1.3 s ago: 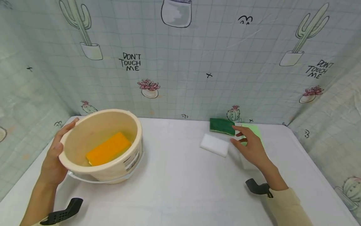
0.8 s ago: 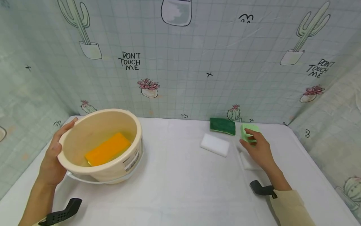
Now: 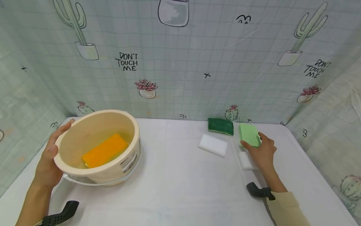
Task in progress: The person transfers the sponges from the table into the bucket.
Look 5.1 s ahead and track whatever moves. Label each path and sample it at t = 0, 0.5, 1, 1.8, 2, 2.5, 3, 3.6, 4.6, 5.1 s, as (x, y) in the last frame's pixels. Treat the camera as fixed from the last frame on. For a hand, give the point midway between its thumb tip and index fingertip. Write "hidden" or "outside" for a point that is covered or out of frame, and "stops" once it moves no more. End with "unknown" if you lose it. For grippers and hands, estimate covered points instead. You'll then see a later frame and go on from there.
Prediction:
light green sponge: (249, 135) (249, 135) (249, 135) (246, 128) (242, 127) (226, 122) (210, 117) (185, 114) (119, 125) (101, 137)
right hand: (251, 138) (251, 141) (254, 141) (254, 133) (250, 133) (236, 128) (220, 122) (197, 118) (134, 123) (114, 129)

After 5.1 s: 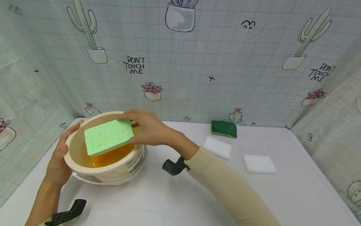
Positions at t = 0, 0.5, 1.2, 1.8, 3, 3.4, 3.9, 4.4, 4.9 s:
light green sponge: (109, 137) (98, 145) (96, 145) (103, 149) (106, 153) stops
right hand: (122, 130) (109, 135) (107, 133) (113, 131) (171, 128) (197, 135) (217, 145) (221, 149) (223, 152)

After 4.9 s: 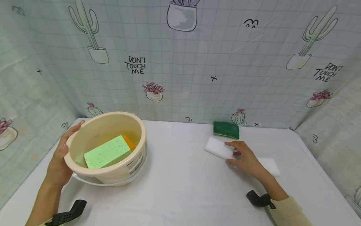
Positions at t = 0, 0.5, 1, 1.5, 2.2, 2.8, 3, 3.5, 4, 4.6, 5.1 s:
white sponge: (219, 148) (219, 148) (216, 144) (200, 136) (163, 125) (141, 124) (132, 127) (115, 128) (108, 128) (110, 135) (102, 130)
right hand: (226, 153) (228, 154) (225, 149) (209, 143) (176, 132) (154, 130) (146, 131) (128, 132) (117, 129) (114, 132) (115, 125)

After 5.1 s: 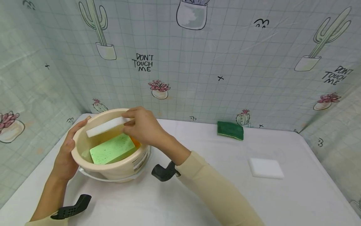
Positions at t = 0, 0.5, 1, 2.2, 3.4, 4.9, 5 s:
white sponge: (108, 127) (113, 131) stops
right hand: (121, 122) (118, 122) (144, 115) (214, 126) (236, 131) (237, 134) (236, 134)

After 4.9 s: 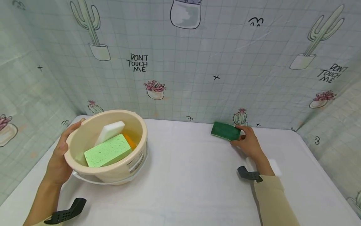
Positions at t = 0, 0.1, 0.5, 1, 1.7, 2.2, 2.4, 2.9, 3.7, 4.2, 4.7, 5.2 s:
dark green scouring sponge: (226, 131) (226, 131) (221, 129) (213, 125) (205, 128) (197, 131) (195, 129) (176, 121) (130, 128) (117, 139) (110, 141) (105, 141)
right hand: (234, 134) (233, 134) (229, 132) (222, 129) (213, 131) (207, 134) (206, 131) (188, 123) (143, 126) (128, 133) (120, 134) (113, 134)

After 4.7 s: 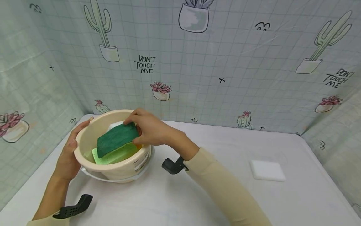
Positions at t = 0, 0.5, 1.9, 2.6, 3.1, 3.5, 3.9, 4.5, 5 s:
right hand: (127, 133) (121, 133) (134, 124) (165, 126) (187, 132) (213, 134) (232, 136) (255, 147) (266, 156)

